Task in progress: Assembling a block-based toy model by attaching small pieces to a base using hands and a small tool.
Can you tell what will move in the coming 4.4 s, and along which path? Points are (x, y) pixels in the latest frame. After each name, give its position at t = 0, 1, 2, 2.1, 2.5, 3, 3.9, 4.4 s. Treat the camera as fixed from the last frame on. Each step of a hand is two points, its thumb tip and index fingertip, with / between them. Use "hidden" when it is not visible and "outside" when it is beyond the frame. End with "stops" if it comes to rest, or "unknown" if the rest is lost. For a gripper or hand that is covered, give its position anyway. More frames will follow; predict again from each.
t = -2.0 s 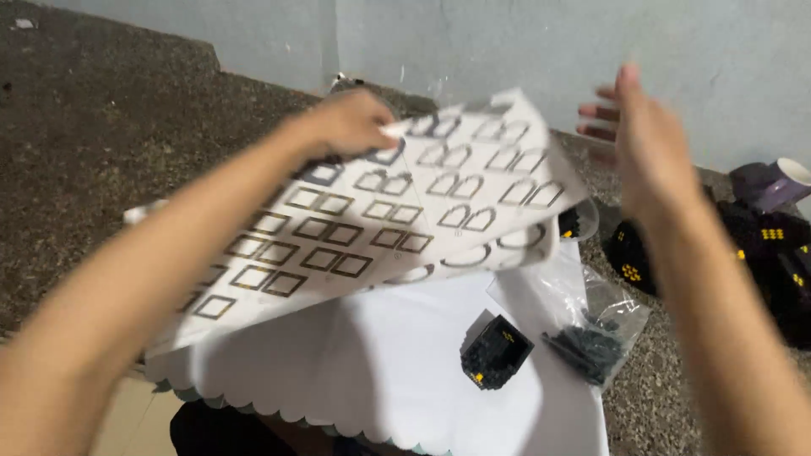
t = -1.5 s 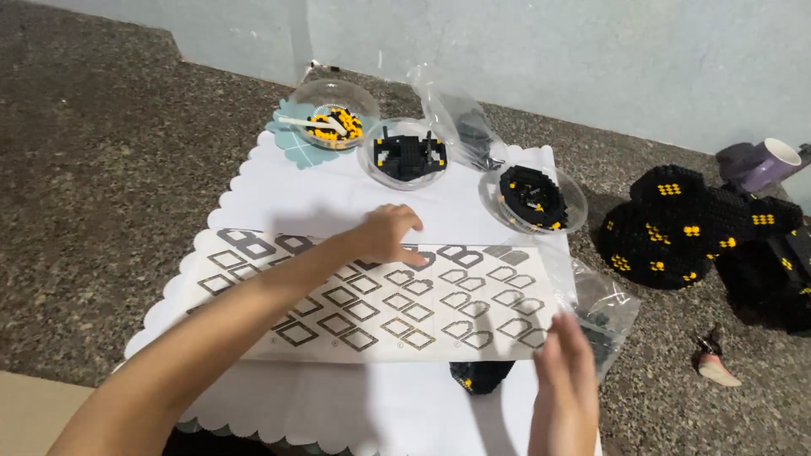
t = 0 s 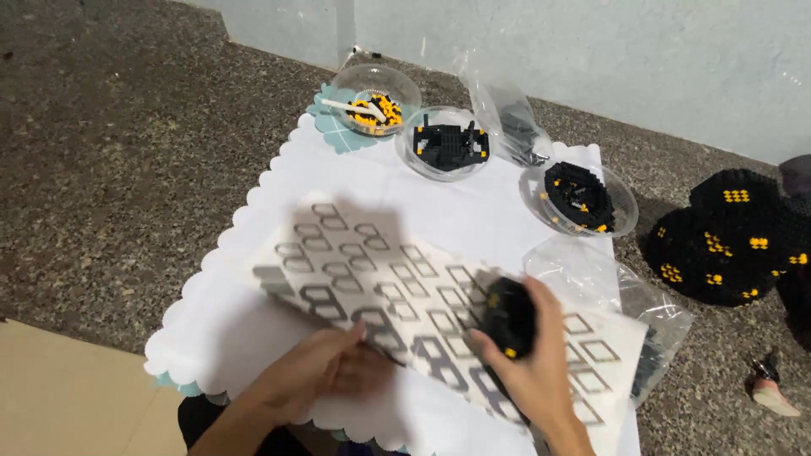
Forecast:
folded paper instruction sheet: (437, 323) (405, 306) stops
small hollow black block model: (508, 318) (434, 270) (437, 274) (437, 274) (437, 274) (467, 257) (469, 259) (476, 253)
clear bowl of yellow and black pieces: (374, 101) (378, 97) (328, 127) (333, 142) (356, 148) stops
left hand: (363, 322)/(382, 343) (356, 110)/(328, 94) (286, 135)/(274, 118) (295, 139)/(282, 124) (329, 129)/(301, 140) (446, 281)/(447, 217) (419, 242)/(426, 214) (444, 281)/(459, 253)
right hand: (476, 336)/(526, 280) (406, 292)/(437, 229) (372, 113)/(356, 87) (393, 96)/(370, 76) (437, 312)/(462, 226) (452, 298)/(499, 223) (446, 302)/(500, 227) (454, 291)/(513, 222)

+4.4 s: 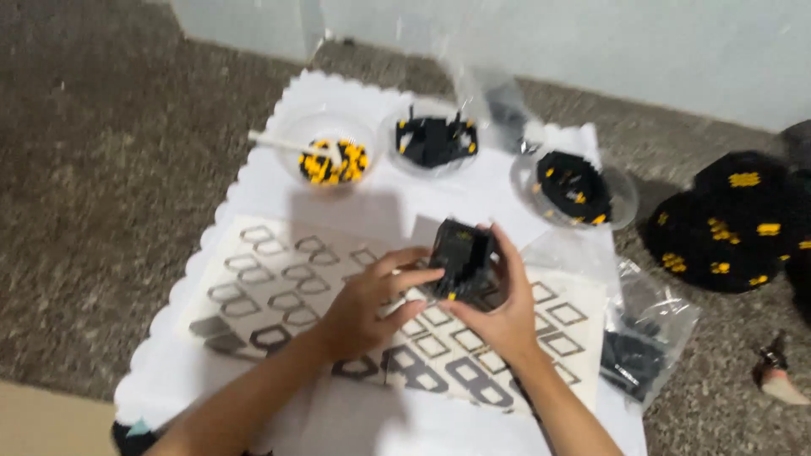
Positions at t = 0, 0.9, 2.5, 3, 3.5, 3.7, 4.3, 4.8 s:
small hollow black block model: (461, 262) (466, 261) (469, 248) (463, 253) (456, 263) (454, 259) (434, 268) (427, 275)
clear bowl of yellow and black pieces: (329, 149) (329, 149) (329, 149) (329, 149) (329, 149) (329, 149) (329, 149) (323, 167)
left hand: (425, 303)/(440, 272) (383, 256)/(384, 224) unknown
right hand: (439, 307)/(498, 228) (452, 292)/(488, 238) (448, 282)/(488, 235) (444, 284)/(484, 233) (437, 296)/(479, 236) (436, 295)/(477, 238) (416, 309)/(451, 263) (410, 316)/(443, 257)

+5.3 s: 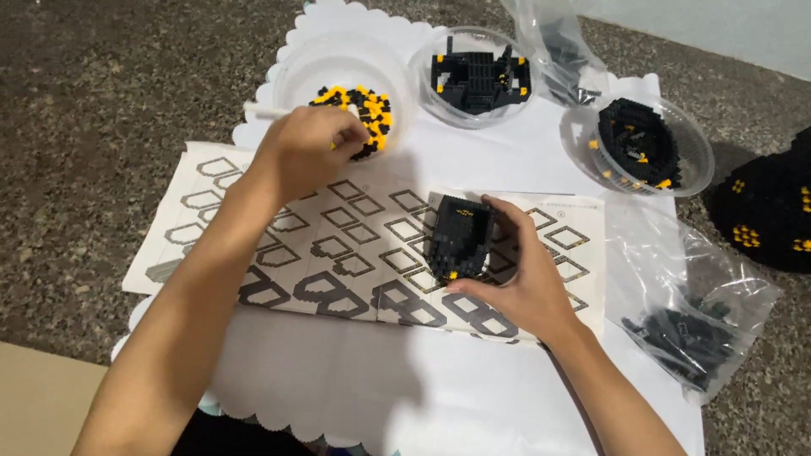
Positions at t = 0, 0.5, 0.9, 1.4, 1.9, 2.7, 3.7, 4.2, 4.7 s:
small hollow black block model: (461, 239) (458, 241) (459, 240) (458, 242) (452, 247) (454, 247) (467, 247) (453, 221) (481, 271)
left hand: (357, 144)/(364, 141) (351, 139)/(364, 141) (350, 150)/(366, 136) (349, 123)/(360, 121) (329, 121)/(355, 122) (329, 125)/(358, 121) (491, 115)/(492, 130) (630, 144)/(635, 153) (632, 190)/(622, 191)
right hand: (439, 293)/(489, 201) (444, 294)/(489, 203) (446, 292)/(483, 198) (447, 294)/(483, 198) (445, 303)/(477, 207) (446, 304)/(478, 203) (454, 302)/(474, 208) (497, 285)/(498, 266) (456, 290)/(485, 219)

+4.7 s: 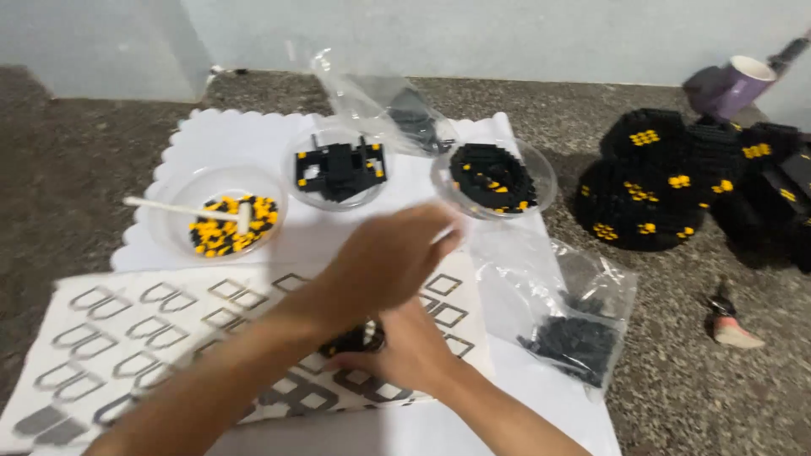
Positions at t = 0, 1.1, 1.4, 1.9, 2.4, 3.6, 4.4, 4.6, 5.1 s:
small hollow black block model: (355, 338) (344, 309) (340, 309) (350, 300) (353, 299) (347, 299) (329, 290) (333, 288) (326, 295)
tiny black brick: hidden (298, 293) (285, 288) (260, 279) (234, 269) (267, 292) (260, 296) (184, 261) (192, 262)
left hand: (451, 235)/(443, 238) (308, 297)/(307, 285) (290, 302)/(298, 290) (290, 309)/(300, 297) (236, 277)/(239, 262) (265, 294)/(272, 284) (252, 298)/(256, 285) (198, 268)/(190, 252) (190, 276)/(194, 260)
right hand: (330, 365)/(350, 288) (335, 344)/(346, 323) (334, 340)/(343, 321) (340, 326)/(349, 313) (342, 329)/(353, 309) (345, 325)/(344, 296) (333, 320)/(337, 296) (334, 320)/(339, 294) (325, 327)/(327, 302)

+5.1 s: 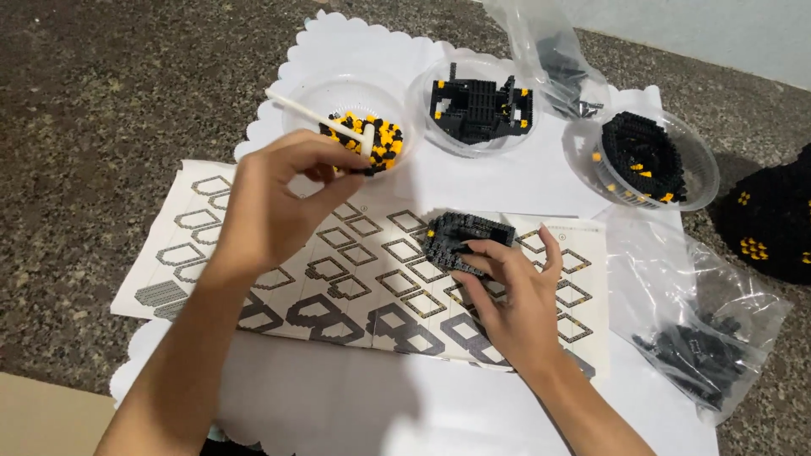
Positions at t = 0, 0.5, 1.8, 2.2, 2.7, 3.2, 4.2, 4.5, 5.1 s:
folded paper instruction sheet: (367, 271) (368, 271) (441, 276) stops
tiny black brick: (362, 171) hidden hidden (439, 256) (448, 276) (447, 276) hidden hidden hidden
left hand: (355, 186)/(366, 170) (342, 245)/(370, 265) (409, 244)/(425, 239) (433, 257)/(444, 249) (442, 276)/(442, 279) (440, 271)/(444, 275) (436, 274)/(440, 282) (441, 265)/(443, 275) (438, 257)/(449, 253)
right hand: (456, 274)/(471, 250) (464, 267)/(475, 243) (464, 275)/(473, 248) (462, 284)/(474, 271) (457, 289)/(470, 290) (457, 288)/(466, 290) (459, 289)/(467, 291) (458, 284)/(469, 283) (452, 282)/(472, 259)

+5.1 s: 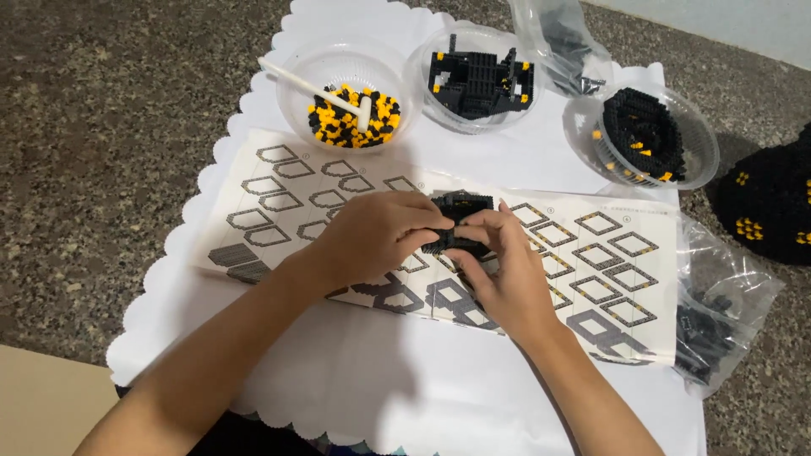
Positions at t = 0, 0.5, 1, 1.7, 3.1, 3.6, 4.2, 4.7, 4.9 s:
small hollow black block model: (459, 223) (452, 226) (450, 237) (454, 237) (453, 239) (459, 236) (455, 219) (477, 224) (470, 236)
small white plastic mallet: (318, 90) (318, 93) (316, 82) (411, 230) (406, 241) (424, 209) (423, 208) (431, 218) (379, 207)
left hand: (435, 228)/(445, 224) (282, 79)/(259, 45) (260, 71)/(257, 79) (363, 294)/(361, 285) (364, 292)/(365, 282) (401, 244)/(416, 260) (396, 253)/(417, 259) (396, 266)/(417, 260) (424, 277)/(392, 278)
right hand: (447, 254)/(468, 230) (456, 259)/(467, 214) (456, 267)/(465, 213) (456, 271)/(465, 212) (453, 271)/(457, 218) (455, 265)/(465, 242) (445, 261)/(458, 239) (452, 261)/(484, 272) (441, 285)/(519, 280)

